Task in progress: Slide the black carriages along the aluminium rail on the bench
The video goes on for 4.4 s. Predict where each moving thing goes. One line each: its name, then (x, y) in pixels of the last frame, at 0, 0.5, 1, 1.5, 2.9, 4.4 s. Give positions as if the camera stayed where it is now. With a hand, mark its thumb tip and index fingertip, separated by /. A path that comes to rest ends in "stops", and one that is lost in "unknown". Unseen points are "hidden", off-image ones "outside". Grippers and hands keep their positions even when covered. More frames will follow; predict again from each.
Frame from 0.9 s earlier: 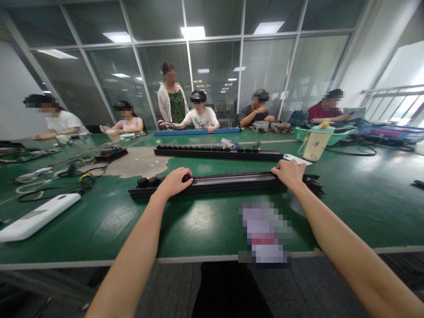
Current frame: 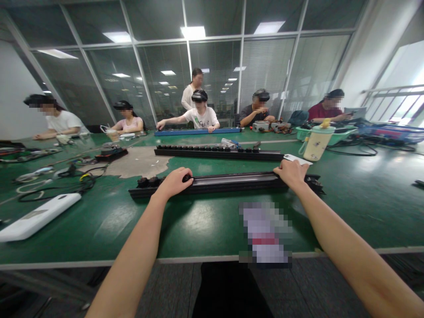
right hand: (278, 168)/(281, 170) (279, 167)/(281, 169) (279, 167)/(282, 169) (281, 167)/(281, 170) (287, 167)/(287, 168) (287, 167)/(288, 168)

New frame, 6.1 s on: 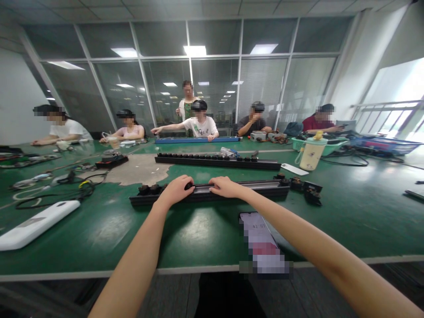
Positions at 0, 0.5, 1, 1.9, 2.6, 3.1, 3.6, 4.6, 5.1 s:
left hand: (194, 188)/(193, 187) (196, 188)/(196, 183) (197, 187)/(196, 179) (185, 180)/(178, 182) (183, 182)/(176, 186) stops
right hand: (211, 190)/(210, 188) (196, 193)/(196, 184) (193, 195)/(191, 185) (189, 190)/(189, 186) (191, 189)/(192, 187) (189, 191)/(192, 186) (190, 191)/(195, 186) (192, 191)/(196, 187) (194, 191)/(196, 186)

